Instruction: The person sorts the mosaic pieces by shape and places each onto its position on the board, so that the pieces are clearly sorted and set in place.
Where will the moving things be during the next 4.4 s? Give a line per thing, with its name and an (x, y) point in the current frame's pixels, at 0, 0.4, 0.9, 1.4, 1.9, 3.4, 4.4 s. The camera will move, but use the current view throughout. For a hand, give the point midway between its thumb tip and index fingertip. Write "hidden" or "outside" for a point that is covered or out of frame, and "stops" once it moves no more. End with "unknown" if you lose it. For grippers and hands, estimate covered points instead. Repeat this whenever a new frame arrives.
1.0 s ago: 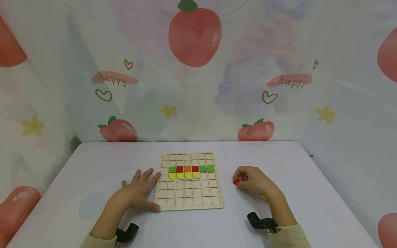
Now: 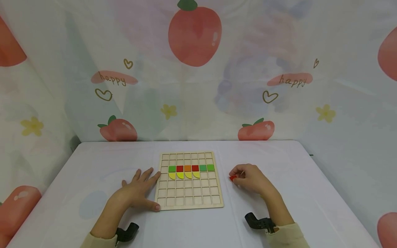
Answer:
red quarter-circle mosaic piece: (233, 178) (230, 177) (227, 177) (225, 176) (222, 176) (210, 173) (204, 172)
right hand: (239, 178) (237, 177) (234, 177) (231, 177) (228, 176) (216, 174) (209, 173)

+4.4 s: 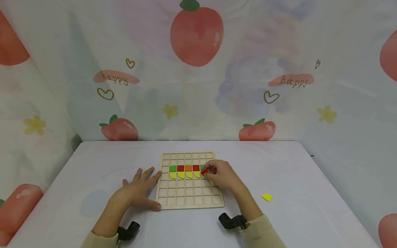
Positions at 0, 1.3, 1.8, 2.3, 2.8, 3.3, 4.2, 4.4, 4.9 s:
right hand: (210, 173) (210, 174) (211, 175) (210, 176) (212, 175) (216, 172) (228, 172) (232, 172) (240, 168)

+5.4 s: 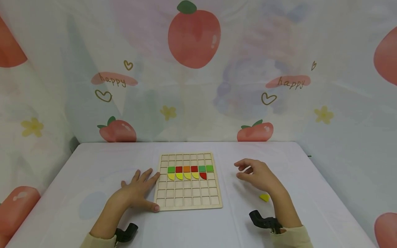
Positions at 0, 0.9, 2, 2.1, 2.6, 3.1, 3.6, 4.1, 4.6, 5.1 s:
yellow quarter-circle mosaic piece: (265, 198) (265, 198) (265, 198) (265, 198) (246, 190) (239, 186) (236, 183) (225, 176) (215, 168) (212, 170)
right hand: (243, 170) (252, 173) (264, 191) (265, 192) (250, 182) (244, 185) (242, 184) (232, 175) (220, 168) (218, 170)

